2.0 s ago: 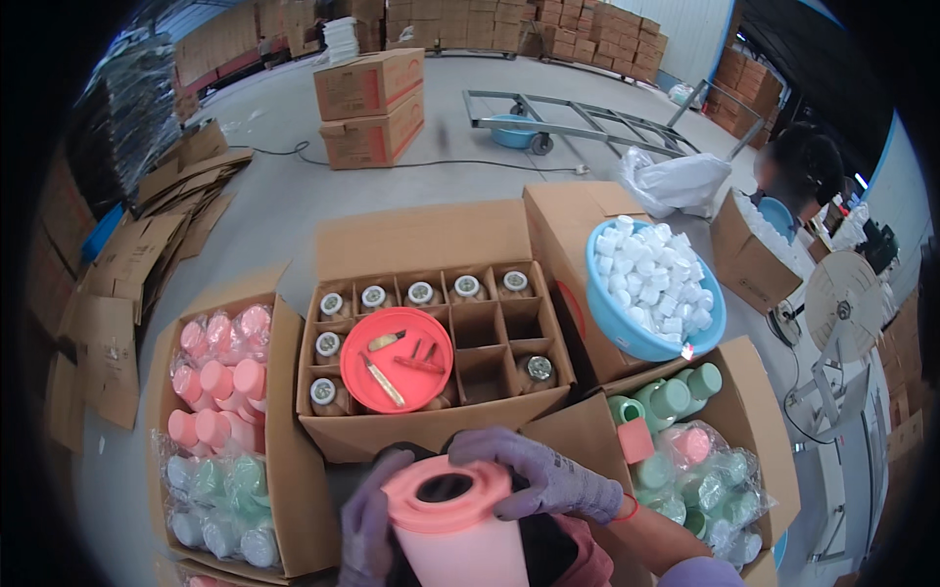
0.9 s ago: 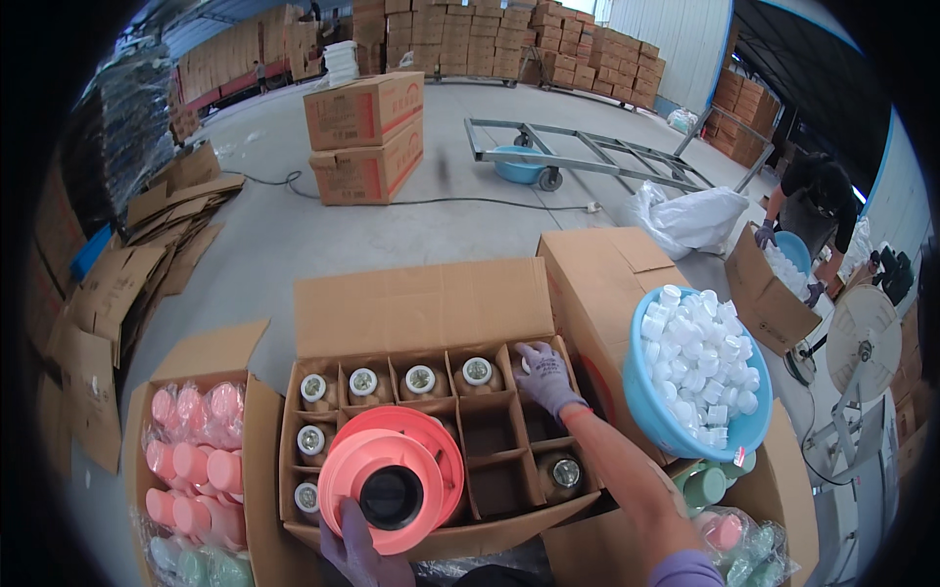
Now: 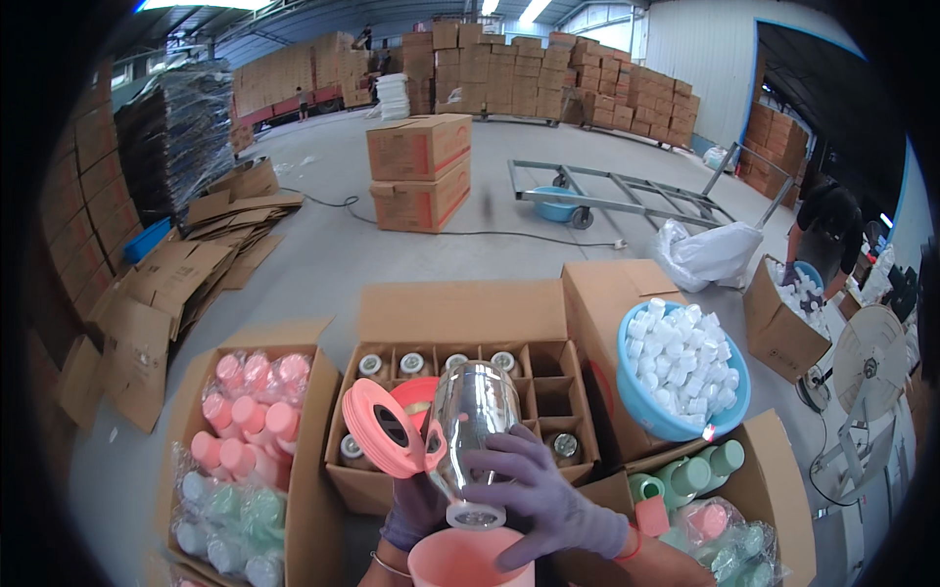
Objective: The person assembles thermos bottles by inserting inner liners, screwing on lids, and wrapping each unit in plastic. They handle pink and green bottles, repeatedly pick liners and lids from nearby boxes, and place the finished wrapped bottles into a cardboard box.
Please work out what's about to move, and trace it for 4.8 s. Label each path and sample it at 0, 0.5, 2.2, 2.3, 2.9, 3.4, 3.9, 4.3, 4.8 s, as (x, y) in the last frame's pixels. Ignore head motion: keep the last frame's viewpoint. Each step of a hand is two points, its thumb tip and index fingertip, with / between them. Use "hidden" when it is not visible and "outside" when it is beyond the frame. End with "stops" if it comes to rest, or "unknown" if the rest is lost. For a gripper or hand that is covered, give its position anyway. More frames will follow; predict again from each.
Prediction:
pink thermos body: (470, 565) (470, 565) outside outside outside outside (458, 569) (431, 563) (415, 536)
pink thermos base cap: (385, 427) (383, 539) outside outside (630, 573) outside (459, 510) (426, 559) hidden
silver glass liner: (474, 433) (469, 579) hidden hidden hidden hidden hidden hidden hidden
left hand: (447, 463)/(453, 436) (391, 560)/(361, 515) outside outside outside/(509, 586) (368, 556)/(383, 559) outside/(392, 583) outside (378, 567)/(392, 557)
right hand: (491, 537)/(476, 480) (474, 569)/(452, 546) (618, 553)/(590, 561) (621, 562)/(594, 554) (607, 550)/(594, 525) outside (562, 441)/(561, 429) (630, 345)/(623, 324) (651, 383)/(662, 380)

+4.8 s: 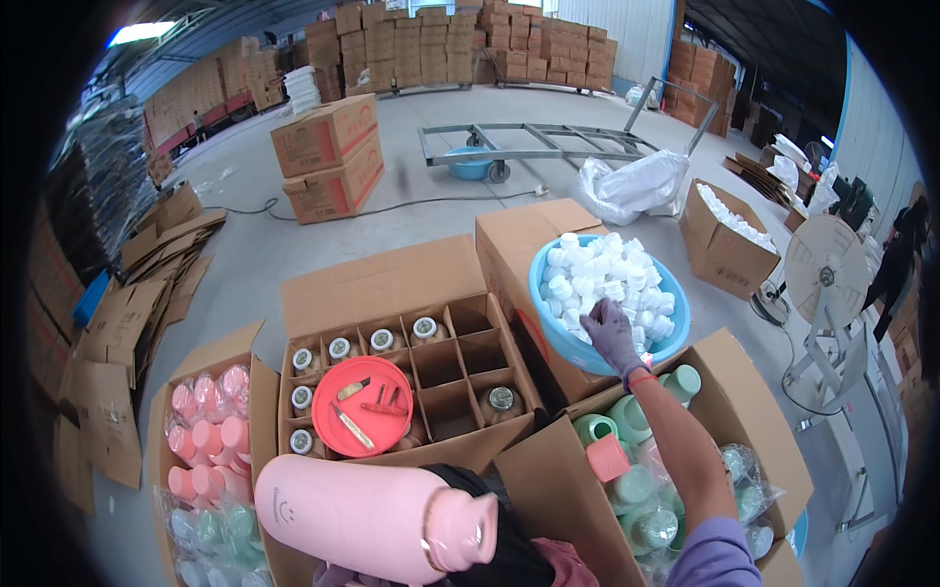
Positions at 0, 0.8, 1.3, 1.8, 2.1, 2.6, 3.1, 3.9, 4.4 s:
pink thermos body: (367, 518) (349, 517) (358, 527) (348, 528) (350, 533) (298, 526) (292, 526) outside outside
white stopper: (595, 313) (476, 494) (475, 510) hidden hidden hidden hidden hidden hidden
pink cup lid: (607, 458) (607, 458) (605, 455) (492, 535) (453, 552) (435, 472) (442, 511) (353, 551) (353, 551)
clear plastic bag: hidden hidden hidden hidden hidden hidden hidden (470, 497) (443, 422)
left hand: (339, 555)/(352, 543) (339, 560)/(344, 547) (339, 556)/(345, 541) (359, 564)/(360, 543) (364, 567)/(362, 547) (316, 553)/(307, 527) (328, 556)/(348, 553) outside/(267, 579) (344, 444)/(335, 408)
right hand: (578, 320)/(591, 316) (463, 503)/(484, 499) (595, 464)/(620, 431) (509, 496)/(500, 459) (471, 552)/(461, 505) (447, 444)/(416, 422) (436, 547)/(424, 573) (467, 484)/(471, 471) (499, 369)/(500, 375)

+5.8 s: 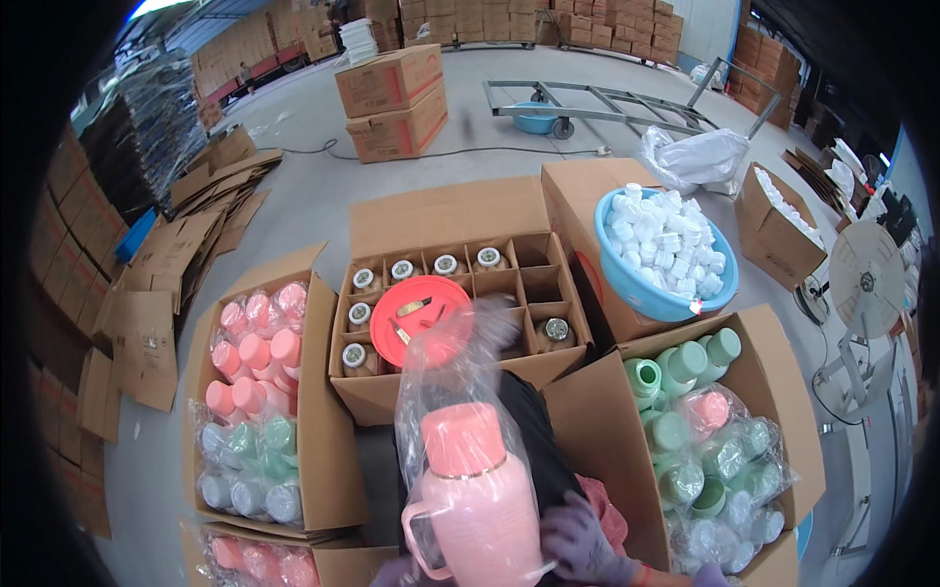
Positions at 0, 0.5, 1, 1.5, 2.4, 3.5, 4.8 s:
pink thermos body: (477, 525) (572, 529) (763, 382) (731, 399) stops
pink cup lid: (463, 439) (488, 427) (792, 343) (745, 391) stops
clear plastic bag: (458, 426) (542, 501) (771, 369) (739, 393) stops
green thermos body: (642, 382) (642, 382) (642, 382) (639, 380) (475, 440) (438, 460) (438, 460)
green thermos base cap: hidden hidden hidden hidden (480, 429) (447, 412) (361, 306)
left hand: (424, 555)/(427, 535) outside (551, 521)/(562, 503) (551, 507)/(565, 494) (387, 400)/(420, 383) (352, 451)/(381, 420) (353, 328)/(355, 326)
right hand: (545, 552)/(540, 536) (568, 509)/(578, 475) (754, 385)/(763, 377) (650, 399)/(656, 385) (518, 496)/(537, 456) (527, 405)/(516, 373) (444, 312)/(441, 297)

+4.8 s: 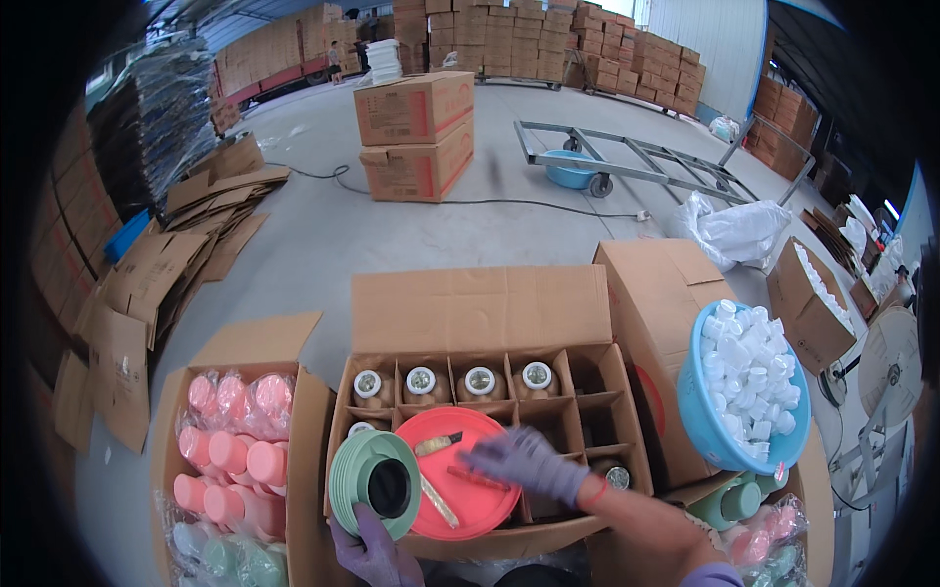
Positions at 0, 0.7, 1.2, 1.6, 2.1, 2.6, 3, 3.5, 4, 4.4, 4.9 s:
green thermos base cap: (374, 486) (395, 476) outside outside outside outside outside outside outside outside outside
silver glass liner: (536, 379) (546, 493) outside outside outside hidden hidden hidden hidden hidden hidden
left hand: (363, 506)/(363, 495) (423, 484)/(468, 446) outside/(449, 555) outside outside outside outside outside outside outside outside
right hand: (480, 458)/(476, 434) (528, 522)/(537, 472) (580, 586)/(600, 493) outside outside outside outside outside outside unknown

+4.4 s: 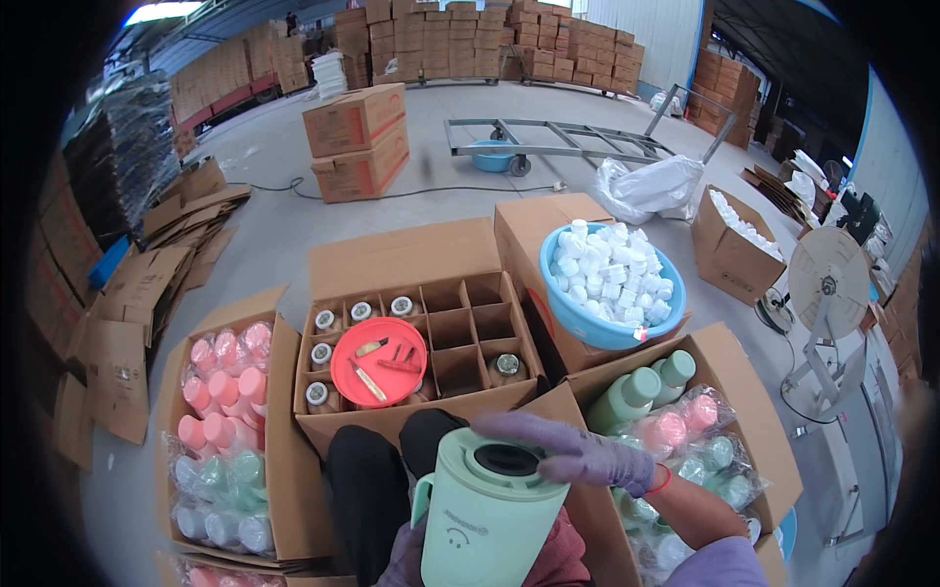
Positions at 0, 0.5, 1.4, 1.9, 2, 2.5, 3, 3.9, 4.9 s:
green thermos body: (488, 525) (468, 534) (392, 492) (413, 522) (417, 526) (404, 503) (365, 472) (361, 459) (329, 460)
green thermos base cap: (502, 461) (531, 492) (423, 481) (436, 494) (443, 500) (408, 481) (336, 469) hidden hidden
red pronged tool: (399, 361) (399, 361) (406, 364) (463, 481) (474, 489) (395, 362) (401, 374) stops
white stopper: hidden hidden hidden hidden hidden hidden hidden (507, 343) (434, 452)
left hand: (459, 527)/(474, 525) (428, 526)/(432, 520) (374, 532)/(377, 516) (390, 535)/(404, 519) (395, 536)/(411, 518) (381, 552)/(384, 546) (334, 557)/(330, 547) (331, 517)/(329, 527) (331, 522)/(335, 519)
right hand: (549, 491)/(480, 432) (523, 517)/(493, 461) (410, 377)/(410, 368) (444, 496)/(440, 470) (449, 506)/(446, 478) (384, 371)/(403, 376) (584, 297)/(588, 292) (507, 349)/(511, 340) (437, 472)/(424, 424)

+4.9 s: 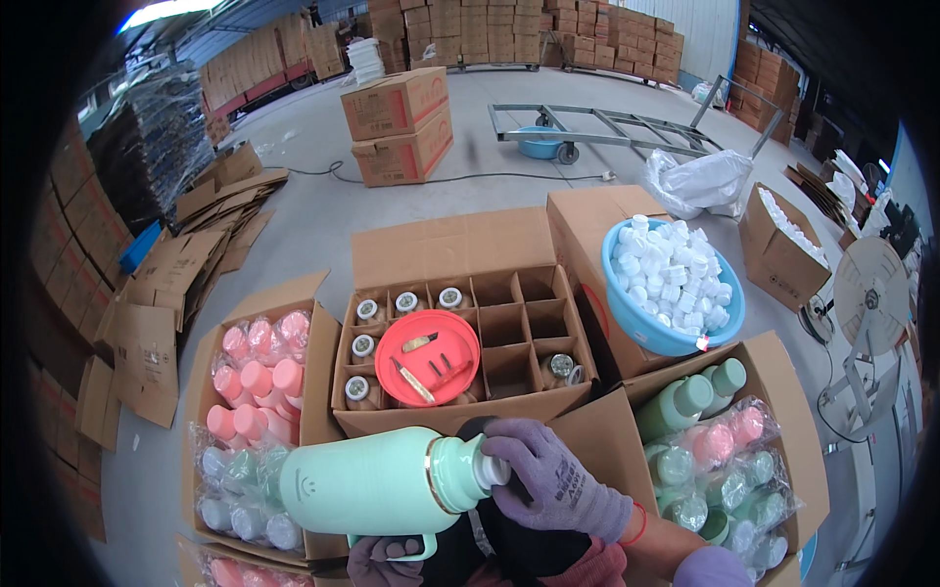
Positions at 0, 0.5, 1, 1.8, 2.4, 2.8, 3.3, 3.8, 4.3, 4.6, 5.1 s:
green thermos body: (379, 481) (370, 497) (400, 484) (421, 475) (327, 478) (300, 450) (300, 483) (422, 521) (469, 526) stops
white stopper: (493, 470) (487, 496) (513, 498) hidden hidden hidden hidden hidden hidden hidden hidden
green cup lid: (693, 393) (693, 393) (696, 390) (559, 497) (483, 476) (413, 432) (415, 436) (396, 411) (466, 476) stops
clear plastic bag: hidden hidden hidden hidden hidden hidden (497, 515) (450, 313) (453, 307) (469, 351) (448, 451)
left hand: (370, 533)/(377, 532) (374, 539)/(373, 552) (389, 536)/(399, 540) (395, 527)/(392, 539) (322, 512)/(327, 510) (309, 505)/(314, 524) (305, 532)/(304, 524) (375, 539)/(378, 527) (350, 391)/(324, 341) (436, 342)/(444, 337) (393, 550)/(415, 534)
right hand: (493, 489)/(485, 441) (451, 503)/(466, 443) (674, 393)/(688, 372) (552, 525)/(558, 486) (497, 431)/(443, 458) (427, 473)/(426, 389) (475, 527)/(477, 505) (496, 302)/(489, 299) (510, 332)/(498, 316) (505, 358)/(523, 317) (543, 523)/(543, 514)

